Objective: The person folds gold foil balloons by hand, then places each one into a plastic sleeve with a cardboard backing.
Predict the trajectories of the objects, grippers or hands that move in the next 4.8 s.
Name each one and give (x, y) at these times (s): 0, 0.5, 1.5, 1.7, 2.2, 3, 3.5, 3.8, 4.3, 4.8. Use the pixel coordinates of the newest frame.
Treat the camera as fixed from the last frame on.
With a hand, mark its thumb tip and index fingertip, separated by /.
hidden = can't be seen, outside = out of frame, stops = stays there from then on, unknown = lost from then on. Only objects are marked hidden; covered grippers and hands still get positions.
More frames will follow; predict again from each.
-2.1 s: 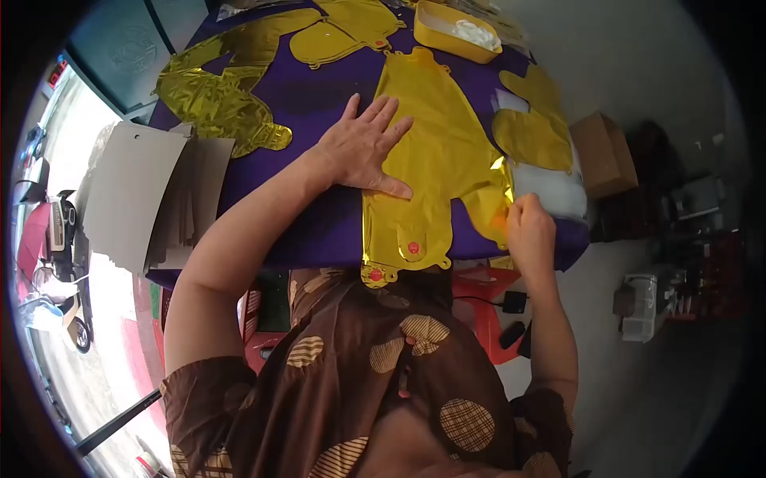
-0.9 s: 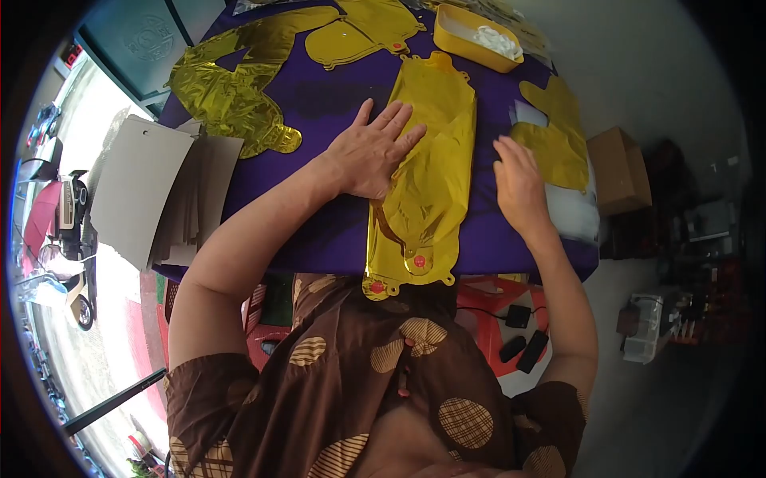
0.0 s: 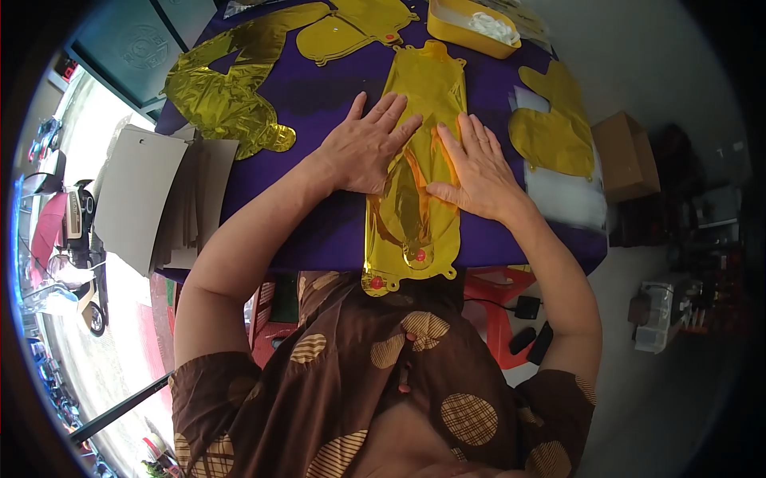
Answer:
gold foil balloon with red valves: (420, 165) (419, 165) (417, 163) (418, 162) (418, 167) (421, 157) (424, 140) (414, 162) (405, 182) (405, 189)
left hand: (387, 174)/(417, 111) (366, 146)/(404, 134) (342, 169)/(387, 130) (351, 174)/(392, 142) (358, 178)/(391, 157) (353, 176)/(386, 159) (361, 177)/(385, 157) (359, 181)/(377, 163) (362, 204)/(371, 180) (361, 225)/(376, 206)

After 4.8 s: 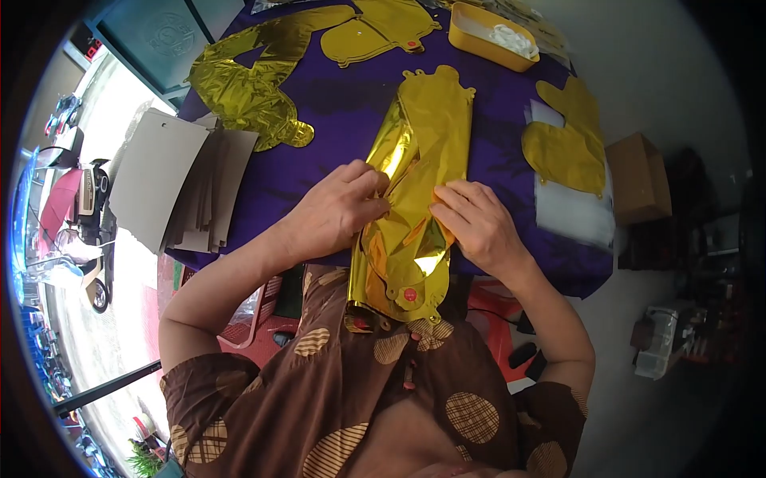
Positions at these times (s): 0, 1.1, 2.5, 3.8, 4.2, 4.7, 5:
gold foil balloon with red valves: (415, 191) (413, 198) (431, 198) (431, 250) (430, 243) (427, 244) (420, 249)
left hand: (370, 223)/(386, 206) (370, 230)/(378, 215) (366, 228)/(368, 180) (373, 290)/(367, 293) (373, 291)/(377, 291) (366, 289)/(376, 276) (361, 291)/(354, 272)
right hand: (450, 220)/(444, 205) (456, 229)/(457, 222) (465, 246)/(492, 198) (459, 296)/(482, 260) (456, 294)/(477, 255) (449, 299)/(472, 260) (448, 302)/(474, 262)

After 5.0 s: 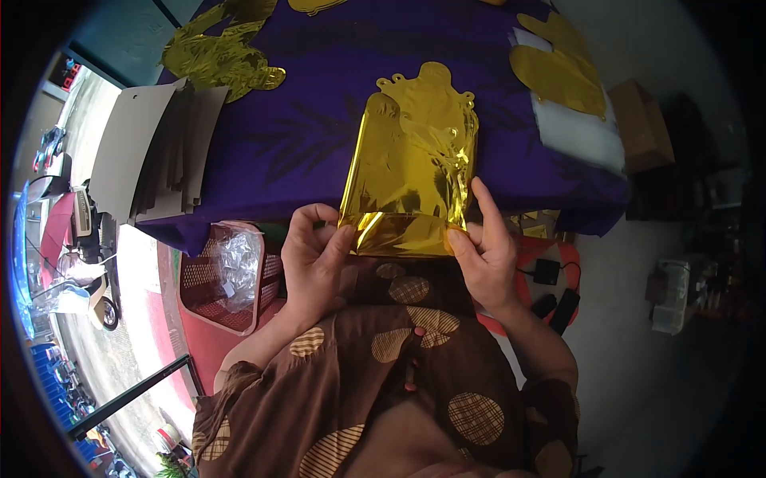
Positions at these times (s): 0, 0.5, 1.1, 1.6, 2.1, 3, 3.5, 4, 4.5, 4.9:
gold foil balloon with red valves: (413, 170) (404, 172) (411, 194) (414, 196) (417, 200) (415, 215) (411, 223) (409, 226) (404, 249) (402, 270)
left hand: (348, 226)/(340, 209) (366, 229)/(383, 228) (362, 245)/(380, 248) (372, 250)/(384, 248) (377, 254)/(390, 255) (360, 222)/(370, 223) (367, 222)/(381, 217) (363, 222)/(382, 212) (357, 227)/(375, 215) (336, 200)/(373, 215)
right hand: (455, 233)/(478, 181) (449, 239)/(473, 200) (474, 216)/(457, 233) (450, 216)/(453, 235) (467, 209)/(463, 233) (453, 221)/(452, 243) (450, 228)/(438, 243) (447, 231)/(443, 250) (444, 232)/(431, 231) (453, 239)/(438, 252)

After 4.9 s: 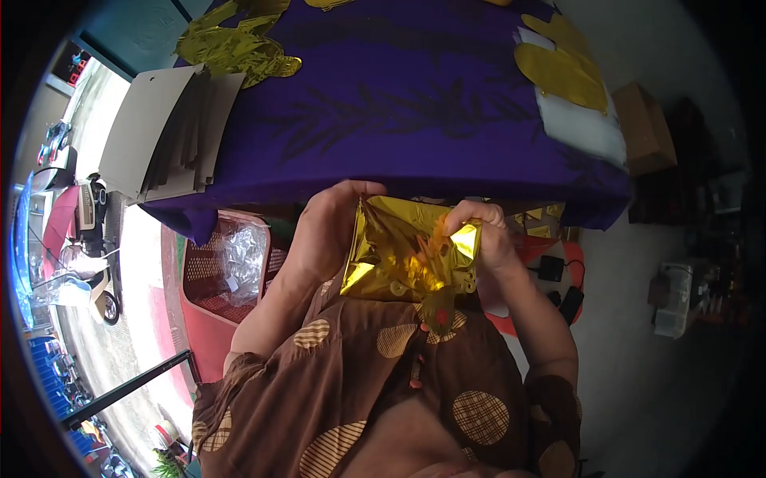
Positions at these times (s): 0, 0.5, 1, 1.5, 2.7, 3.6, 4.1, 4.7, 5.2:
gold foil balloon with red valves: (413, 249) (418, 237) (418, 182) (421, 88) (400, 59) (386, 62) (388, 56) (384, 61) (405, 50)
left hand: (350, 177)/(385, 193) (371, 195)/(381, 196) (362, 126)/(383, 132) (378, 87)/(381, 95) (373, 65)/(388, 66) (356, 74)/(369, 72) (366, 79)/(375, 78) (368, 79)/(379, 78) (324, 90)/(331, 89)
right hand: (462, 221)/(448, 233) (484, 201)/(448, 182) (474, 144)/(460, 160) (472, 62)/(454, 71) (447, 40)/(446, 25) (471, 39)/(469, 14) (412, 106)/(412, 91) (412, 110)/(403, 79) (472, 75)/(459, 57)

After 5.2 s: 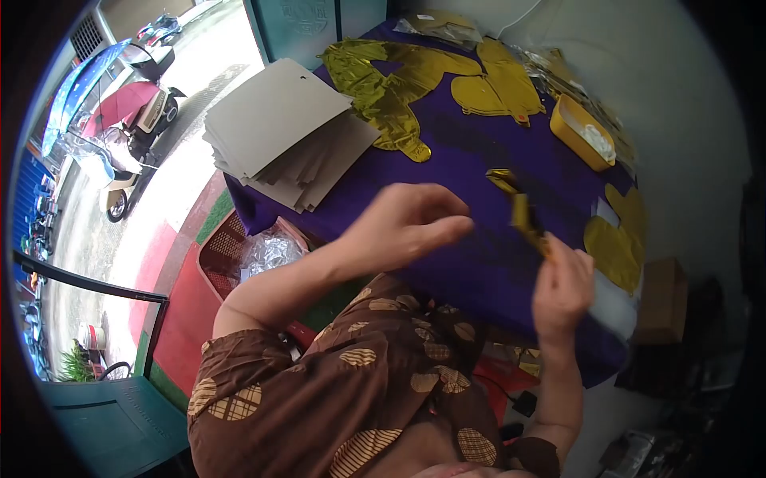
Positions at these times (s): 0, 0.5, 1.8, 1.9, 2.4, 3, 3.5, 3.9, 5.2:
gold foil balloon with red valves: (522, 212) (587, 278) (592, 289) (590, 289) (588, 291) (596, 291) (546, 223) (502, 209) (506, 203)
cardboard backing card with hang slot: (273, 115) (275, 104) (489, 211) stops
left hand: (465, 225)/(463, 218) (265, 149)/(258, 149) (566, 276)/(557, 259) (589, 236)/(574, 221) (607, 143)/(610, 143) (574, 152)/(576, 149) (467, 185)/(483, 170) (496, 216)/(513, 156) (512, 253)/(532, 199)
right hand: (554, 253)/(554, 239) (603, 298)/(597, 297) (603, 305)/(600, 299) (602, 305)/(598, 301) (602, 305)/(596, 298) (609, 304)/(603, 294) (573, 216)/(563, 217) (512, 190)/(507, 192) (543, 197)/(544, 192)

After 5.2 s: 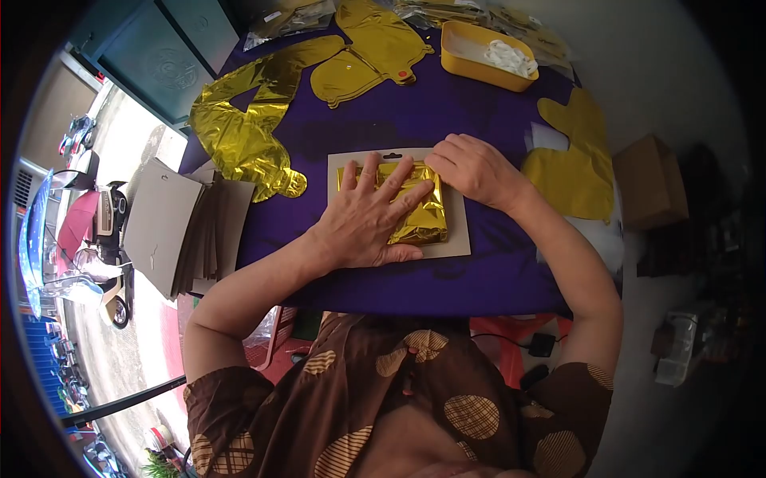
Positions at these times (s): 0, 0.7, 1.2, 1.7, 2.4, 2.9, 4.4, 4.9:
gold foil balloon with red valves: (397, 201) (395, 204) (390, 204) (389, 208) (424, 249) (454, 300) (458, 312) (520, 330)
cardboard backing card with hang slot: (399, 203) (399, 203) (399, 203) (399, 203) (423, 240) (447, 284) (451, 296) (519, 316)
left hand: (422, 257)/(427, 182) (426, 257)/(428, 186) (419, 256)/(421, 186) (401, 246)/(391, 173) (423, 285)/(415, 217) (447, 330)/(450, 268) (453, 342)/(452, 284) (496, 228)/(466, 219)
right hand: (445, 169)/(442, 165) (457, 185)/(455, 166) (395, 238)/(403, 161) (393, 235)/(402, 168) (440, 347)/(419, 344) (501, 347)/(496, 330) (471, 336)/(455, 311) (522, 360)/(531, 341)

